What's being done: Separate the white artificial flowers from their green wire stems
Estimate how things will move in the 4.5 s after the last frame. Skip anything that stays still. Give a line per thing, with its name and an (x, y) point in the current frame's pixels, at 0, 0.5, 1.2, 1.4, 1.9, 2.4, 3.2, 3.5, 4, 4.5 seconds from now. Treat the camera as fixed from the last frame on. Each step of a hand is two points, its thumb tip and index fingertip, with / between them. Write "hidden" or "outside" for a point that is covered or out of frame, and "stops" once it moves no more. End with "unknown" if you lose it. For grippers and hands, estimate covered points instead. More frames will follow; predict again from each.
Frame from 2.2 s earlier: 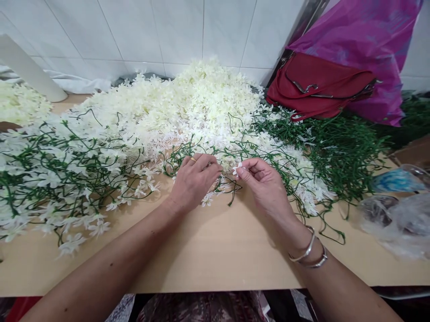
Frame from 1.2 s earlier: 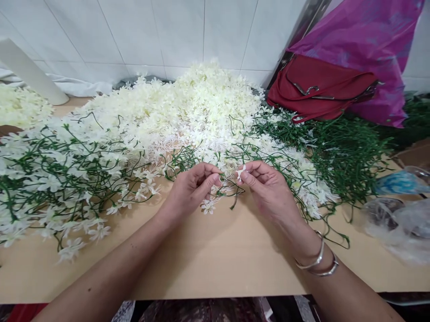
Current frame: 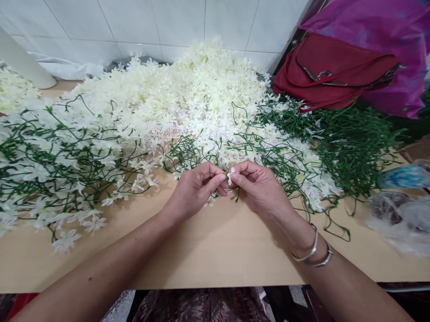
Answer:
white artificial flower: (230, 176) (229, 178) (209, 144) (202, 143) hidden hidden hidden hidden hidden hidden
green wire stem: (224, 178) (225, 179) (199, 175) (190, 174) (191, 144) (213, 156) hidden hidden hidden hidden
white artificial flower: (210, 200) (210, 200) (210, 200) (210, 200) (210, 200) (210, 200) (210, 200) (212, 199) (214, 171) (226, 172)
left hand: (227, 176)/(224, 181) (230, 177)/(223, 184) (215, 154)/(209, 153) (209, 150)/(204, 152) (203, 146)/(197, 142) (215, 159)/(217, 154) (223, 175)/(227, 169) (214, 202)/(208, 193) (211, 166)/(205, 171) (224, 175)/(219, 177)
right hand: (229, 175)/(231, 174) (227, 177)/(229, 177) (242, 162)/(237, 160) (229, 173)/(228, 166) (221, 182)/(214, 184) (236, 168)/(234, 170) (226, 173)/(233, 171) (239, 166)/(240, 169) (233, 170)/(234, 168) (228, 176)/(234, 171)

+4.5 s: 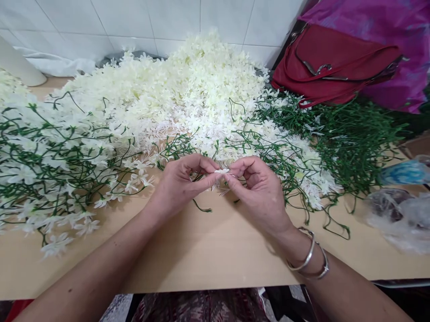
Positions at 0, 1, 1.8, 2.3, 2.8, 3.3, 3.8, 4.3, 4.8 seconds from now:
green wire stem: hidden hidden hidden (219, 171) (218, 172) (219, 177) (219, 180) (220, 177) (216, 170)
white artificial flower: (222, 172) (227, 174) (235, 170) (229, 174) (225, 176) (224, 179) (223, 181) (226, 179) (221, 171)
left hand: (221, 174)/(215, 177) (225, 174)/(225, 177) (215, 167)/(218, 156) (214, 170)/(220, 169) (211, 171)/(217, 172) (216, 177)/(217, 180) (219, 181)/(220, 187) (221, 177)/(220, 182) (218, 175)/(218, 177)
right hand: (225, 175)/(232, 170) (224, 175)/(225, 166) (230, 167)/(231, 169) (225, 171)/(225, 170) (222, 175)/(226, 176) (218, 181)/(226, 185) (216, 184)/(226, 187) (220, 179)/(228, 179) (225, 168)/(226, 166)

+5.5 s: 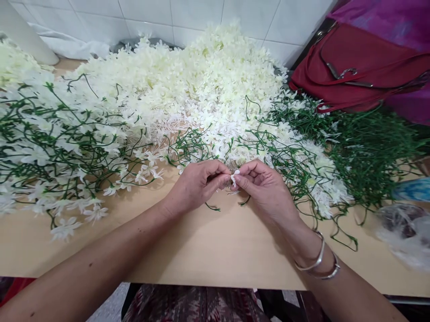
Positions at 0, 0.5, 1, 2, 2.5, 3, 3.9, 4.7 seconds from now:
white artificial flower: hidden (225, 178) (225, 178) (225, 178) (227, 145) (217, 143) (214, 138) (231, 149)
right hand: (231, 177)/(239, 175) (250, 161)/(247, 166) (239, 171)/(241, 175) (253, 153)/(253, 153) (228, 148)/(231, 145) (253, 139)/(246, 138) (221, 164)/(219, 170) (233, 152)/(235, 143)

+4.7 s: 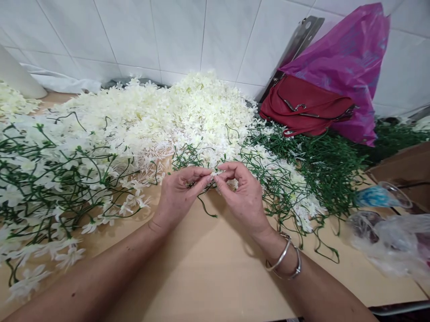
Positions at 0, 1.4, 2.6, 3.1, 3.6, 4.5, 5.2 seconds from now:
green wire stem: (204, 207) (204, 207) (206, 195) (205, 197) (201, 201) (204, 201) (167, 230)
white artificial flower: (216, 174) (234, 162) (216, 177) (215, 178) (211, 179) (213, 180) (202, 230)
left hand: (211, 177)/(212, 174) (218, 214)/(220, 209) (213, 173)/(209, 181) (215, 175)/(209, 181) (215, 177)/(210, 182) (214, 178)/(210, 185) (195, 233)/(194, 228)
right hand: (217, 176)/(218, 169) (237, 162)/(238, 163) (216, 175)/(217, 176) (214, 178)/(216, 179) (208, 179)/(213, 180) (209, 180)/(214, 180) (219, 206)/(221, 204)

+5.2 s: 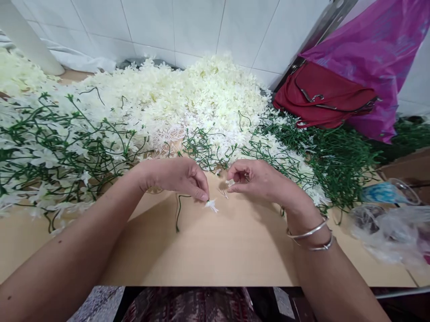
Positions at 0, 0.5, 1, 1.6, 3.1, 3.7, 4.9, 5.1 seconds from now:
green wire stem: (180, 202) (178, 208) (178, 208) (178, 208) (178, 208) (178, 208) (189, 221) (188, 223)
white artificial flower: (212, 206) (208, 205) (208, 205) (208, 205) (208, 205) (208, 205) (207, 236) (207, 236)
white artificial flower: (230, 182) (220, 176) (211, 155) (223, 164) (233, 167) (237, 169) (213, 192) (211, 193)
left hand: (208, 204)/(206, 201) (231, 175)/(226, 178) (224, 157)/(213, 154) (232, 156)/(224, 163) (234, 172)/(231, 165) (185, 221)/(192, 222) (205, 195)/(203, 197) (205, 196)/(203, 199)
right hand: (228, 186)/(230, 185) (224, 175)/(223, 184) (227, 177)/(223, 181) (231, 168)/(232, 172) (232, 167)/(234, 168) (231, 170)/(233, 165) (209, 192)/(212, 194) (207, 192)/(211, 195)

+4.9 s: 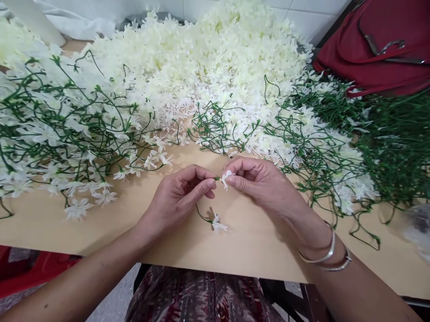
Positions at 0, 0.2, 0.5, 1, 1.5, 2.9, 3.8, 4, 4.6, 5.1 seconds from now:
green wire stem: (198, 207) (197, 209) (197, 213) (195, 222) (197, 216) hidden hidden hidden hidden hidden
white artificial flower: (218, 224) (218, 224) (217, 228) (213, 236) (215, 229) hidden hidden hidden hidden hidden
white artificial flower: (226, 178) (224, 179) (223, 180) (219, 182) (219, 175) hidden hidden hidden hidden hidden
white artificial flower: hidden hidden hidden hidden hidden hidden (195, 124) (208, 143) (220, 156) (218, 150)
green wire stem: hidden hidden hidden hidden hidden hidden (219, 168) (223, 169) (232, 183) (232, 183)
left hand: (217, 180)/(214, 182) (217, 181)/(215, 184) (217, 184)/(214, 186) (215, 184)/(213, 190) (213, 183)/(215, 184) (160, 141)/(165, 114) (191, 132)/(192, 128) (202, 147)/(206, 145) (218, 158)/(217, 151) (217, 154)/(214, 147)
right hand: (222, 177)/(226, 180) (220, 178)/(224, 181) (218, 179)/(224, 182) (214, 180)/(220, 184) (221, 173)/(217, 168) (237, 159)/(234, 162) (257, 152)/(252, 155) (252, 160)/(247, 165) (246, 156)/(243, 159) (236, 162)/(238, 166)

